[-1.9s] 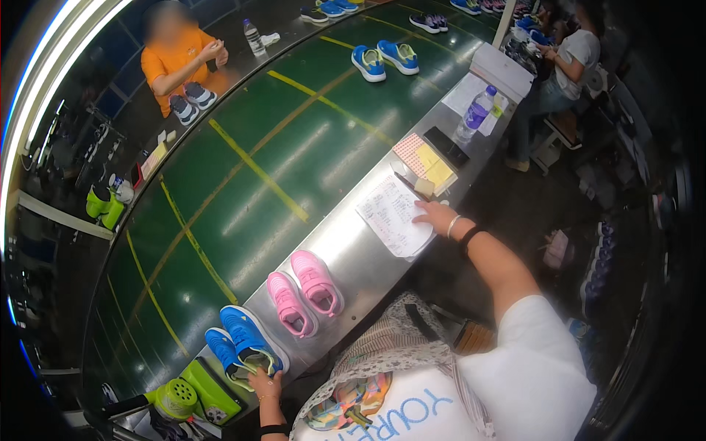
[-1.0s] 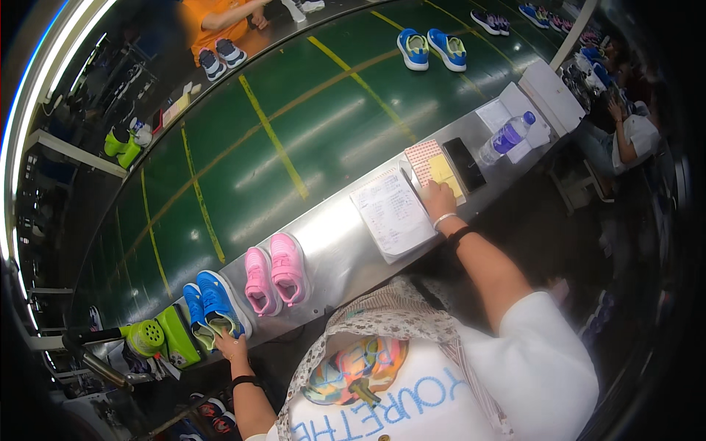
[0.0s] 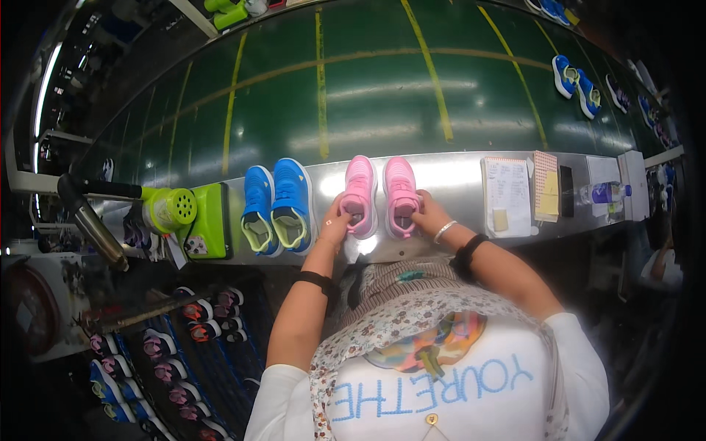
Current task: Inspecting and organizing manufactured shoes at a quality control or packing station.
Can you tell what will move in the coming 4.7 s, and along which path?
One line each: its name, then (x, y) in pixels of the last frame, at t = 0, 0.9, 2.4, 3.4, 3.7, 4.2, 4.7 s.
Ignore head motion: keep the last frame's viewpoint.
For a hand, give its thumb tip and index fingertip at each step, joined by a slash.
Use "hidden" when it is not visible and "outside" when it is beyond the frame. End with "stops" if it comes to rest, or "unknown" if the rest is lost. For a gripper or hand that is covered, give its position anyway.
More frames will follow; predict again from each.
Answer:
pink sneaker: (360, 196) (369, 168) (383, 193) (420, 179) (447, 127) (498, 72) (498, 72)
pink sneaker: (402, 196) (422, 168) (416, 186) (431, 129) (477, 116) (519, 80) (519, 80)
blue sneaker with lime lining: (259, 209) (259, 209) (259, 209) (314, 198) (372, 198) (376, 191) (377, 195)
blue sneaker with lime lining: (292, 205) (292, 205) (292, 205) (350, 203) (411, 197) (414, 193) (407, 196)
left hand: (353, 214)/(349, 193) (352, 191)/(366, 176) (349, 219)/(348, 206) (309, 234)/(297, 213) (378, 233)/(357, 216) (377, 217)/(372, 201) (377, 213)/(380, 212)
right hand: (413, 212)/(419, 193) (438, 189)/(429, 167) (422, 215)/(419, 199) (495, 156)/(456, 141) (475, 155)/(479, 130) (421, 223)/(429, 188) (417, 228)/(420, 191)

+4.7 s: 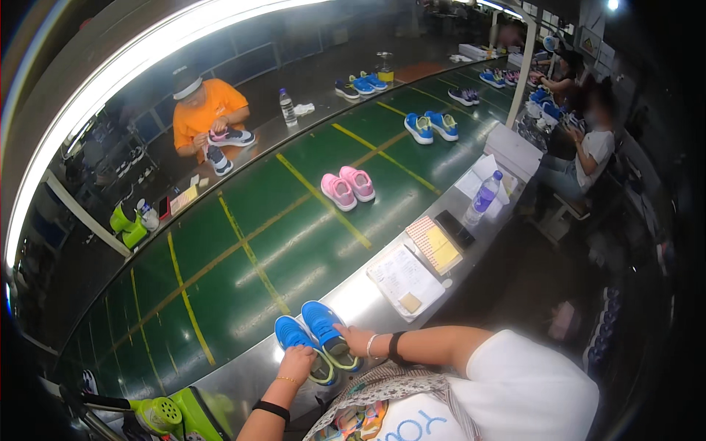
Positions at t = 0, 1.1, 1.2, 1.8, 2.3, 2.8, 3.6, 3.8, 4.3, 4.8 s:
blue sneaker with lime lining: (302, 348) (303, 352) (302, 352) (305, 352) (305, 351) (306, 350) (302, 354) (299, 354) (297, 330) (292, 315)
blue sneaker with lime lining: (330, 334) (333, 329) (332, 329) (332, 329) (331, 330) (330, 330) (334, 329) (334, 329) (334, 304) (343, 292)
left hand: (311, 361)/(314, 359) (309, 365)/(312, 361) (309, 369)/(312, 358) (309, 362)/(295, 351) (310, 365)/(302, 355) (312, 367)/(301, 354) (307, 377)/(291, 364) (301, 378)/(289, 365) (291, 355)/(292, 342) (297, 338)/(306, 324)
right hand: (352, 352)/(336, 325) (352, 340)/(340, 319) (352, 342)/(339, 320) (348, 341)/(335, 319) (347, 339)/(334, 320) (348, 339)/(333, 319) (352, 342)/(343, 318) (354, 334)/(345, 314) (356, 315)/(346, 301) (360, 311)/(349, 299)

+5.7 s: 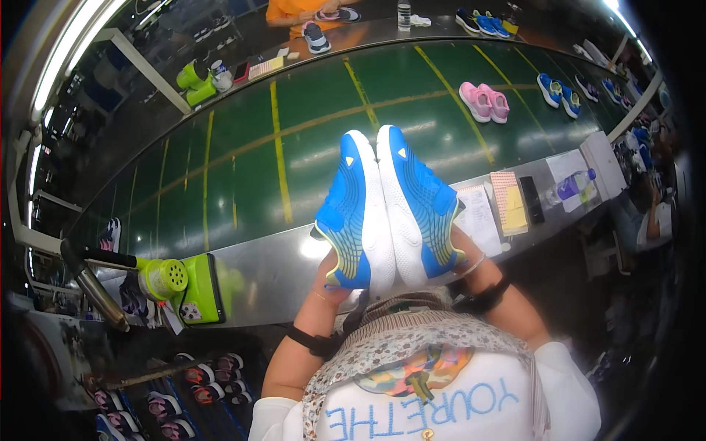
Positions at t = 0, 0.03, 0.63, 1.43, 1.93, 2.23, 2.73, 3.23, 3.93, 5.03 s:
blue sneaker with lime lining: (355, 212) (355, 210) (348, 220) (352, 235) (374, 229) (382, 218) (375, 221) (407, 220) (443, 214) (472, 219)
blue sneaker with lime lining: (417, 205) (417, 205) (406, 209) (350, 229) stops
left hand: (349, 237)/(365, 223) (349, 237)/(364, 223) (341, 256)/(342, 238) (335, 273)/(333, 265) (340, 262)/(333, 227) (369, 289)/(333, 220) (375, 281)/(352, 227) (422, 250)/(401, 222) (463, 247)/(429, 215) (490, 257)/(464, 215)
right hand: (426, 232)/(416, 217) (425, 232)/(416, 217) (425, 231)/(416, 214) (371, 268)/(379, 249) (397, 280)/(405, 239) (409, 310)/(420, 262) (403, 295)/(407, 246) (507, 199)/(507, 198) (504, 200)/(503, 200) (509, 235)/(501, 227)

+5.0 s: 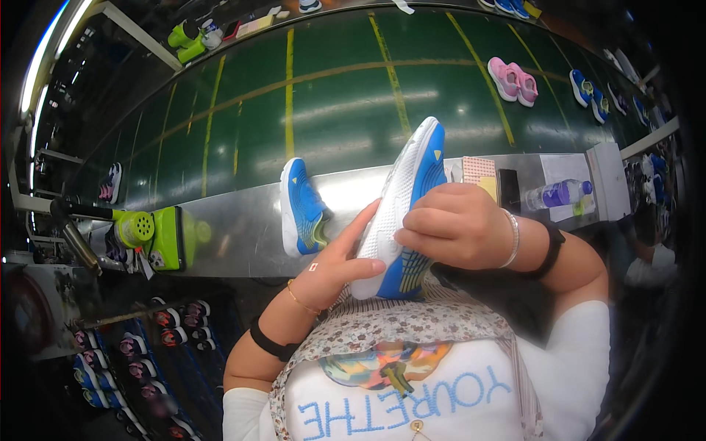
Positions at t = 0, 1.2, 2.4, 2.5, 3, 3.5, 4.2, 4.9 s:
blue sneaker with lime lining: (403, 209) (333, 193) outside outside outside stops
blue sneaker with lime lining: (302, 207) (296, 205) outside outside outside outside stops
left hand: (382, 266)/(386, 204) (314, 251)/(316, 238) (290, 438)/outside outside outside (263, 409)/(258, 415) (268, 381)/(274, 382) (264, 409)/(261, 406)
right hand: (423, 244)/(407, 233) (356, 236)/(348, 227) (273, 268)/(263, 265) (272, 276)/(258, 276) (240, 328)/(227, 331) (259, 386)/(259, 394) (292, 392)/(298, 398) (237, 373)/(237, 370)

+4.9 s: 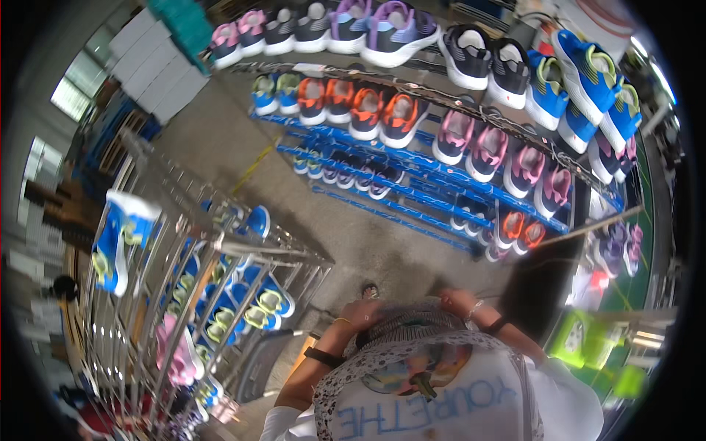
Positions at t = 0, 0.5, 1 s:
left hand: (382, 319)/(384, 302) (374, 301)/(375, 289) (385, 266)/(381, 258)
right hand: (439, 306)/(440, 297) (437, 312)/(439, 306) (482, 273)/(495, 265)

